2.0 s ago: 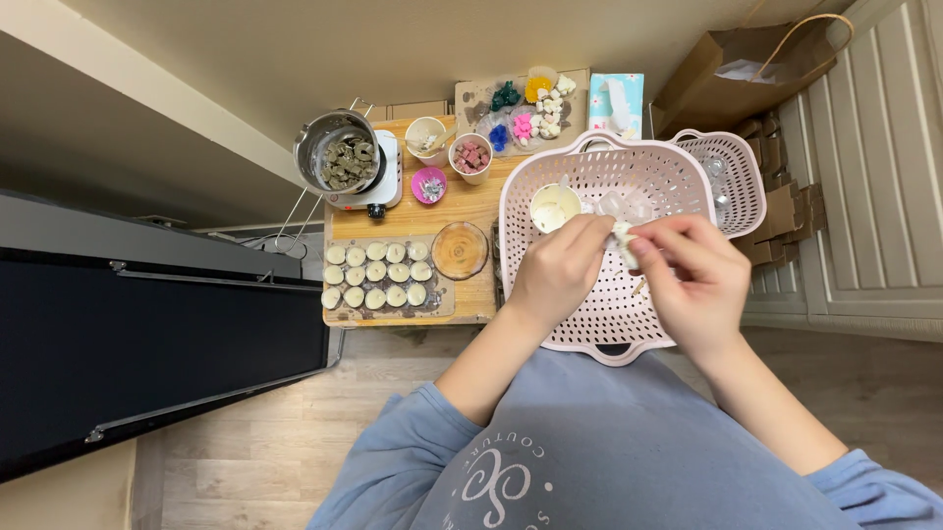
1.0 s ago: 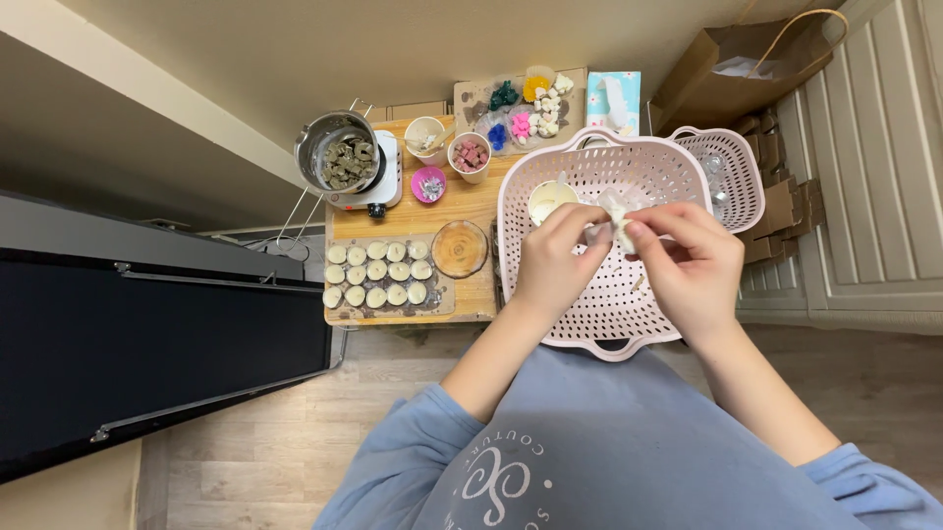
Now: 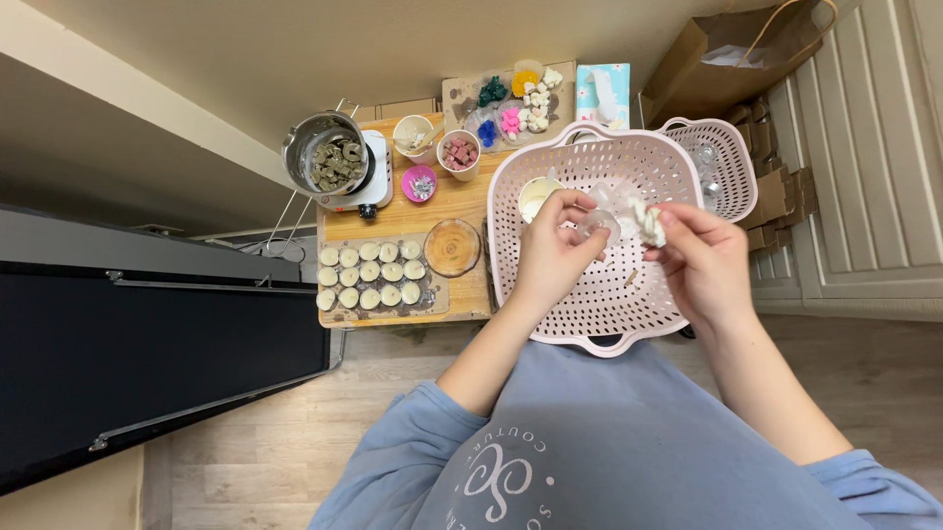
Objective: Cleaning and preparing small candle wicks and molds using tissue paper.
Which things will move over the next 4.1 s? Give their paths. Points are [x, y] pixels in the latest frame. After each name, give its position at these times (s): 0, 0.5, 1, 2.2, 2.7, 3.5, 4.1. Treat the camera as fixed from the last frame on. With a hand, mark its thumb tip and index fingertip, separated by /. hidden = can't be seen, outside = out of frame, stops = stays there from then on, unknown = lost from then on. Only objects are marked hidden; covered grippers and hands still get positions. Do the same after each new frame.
crumpled stained tissue wad: [647, 222] [644, 207] [734, 208] hidden hidden hidden hidden
clear plastic tealight mold: [598, 228] [608, 240] [599, 223] [638, 221] stops
clean white tissue sheet: [606, 93] [606, 93] [606, 93] [606, 93] [613, 95] [623, 63] [623, 65]
left hand: [605, 234]/[592, 209] [620, 264]/[628, 210] [615, 234]/[594, 204] [606, 232]/[605, 205] [589, 133]/[594, 129] [581, 155]/[603, 148] [602, 155]/[613, 147]
right hand: [668, 217]/[655, 208] [669, 209]/[658, 199] [755, 209]/[745, 200] [738, 224]/[735, 219] [606, 123]/[633, 118] [626, 90]/[629, 98] [639, 70]/[634, 83]

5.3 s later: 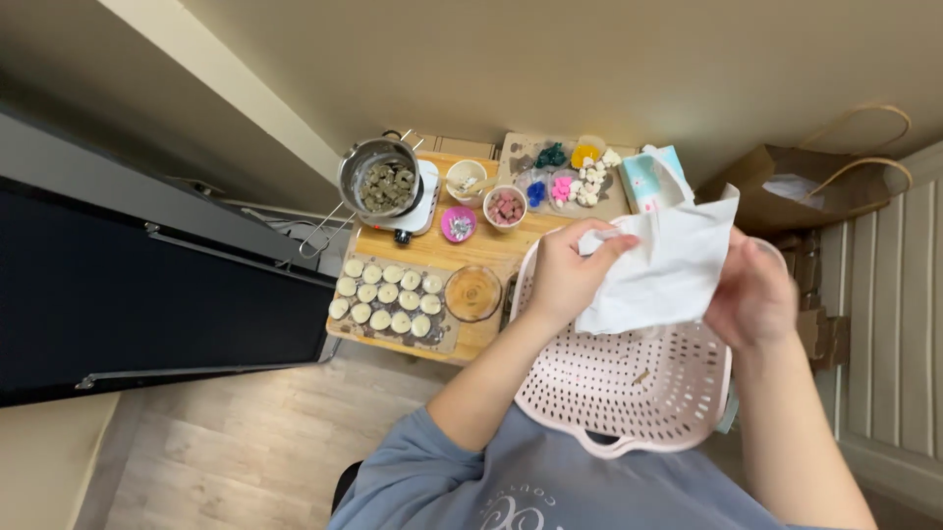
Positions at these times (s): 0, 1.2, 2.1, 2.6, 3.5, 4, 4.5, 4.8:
clean white tissue sheet: [660, 268] [591, 262] [585, 238] [576, 243] [558, 252] [546, 291] [541, 286] [580, 259]
left hand: [623, 236]/[624, 238] [597, 276]/[616, 243] [594, 220]/[617, 199] [601, 230]/[609, 168] [517, 189]/[581, 160] [531, 202]/[591, 183] [534, 206]/[581, 183] [570, 243]/[594, 217]
right hand: [729, 240]/[690, 231] [652, 232]/[637, 195] [621, 295]/[604, 239] [613, 277]/[598, 211] [588, 264]/[590, 244] [565, 286]/[559, 273] [560, 296]/[551, 264] [593, 254]/[592, 248]

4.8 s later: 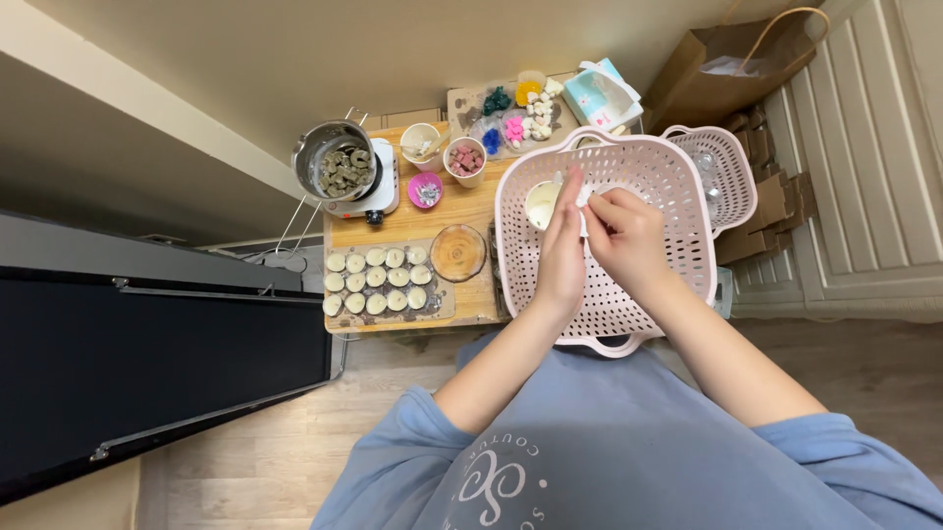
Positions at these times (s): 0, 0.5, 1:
clean white tissue sheet: [584, 211] [622, 254] [655, 300]
left hand: [562, 204]/[577, 174] [622, 259]/[637, 208] [655, 311]/[640, 296]
right hand: [586, 208]/[584, 202] [612, 261]/[598, 262] [666, 300]/[657, 294]

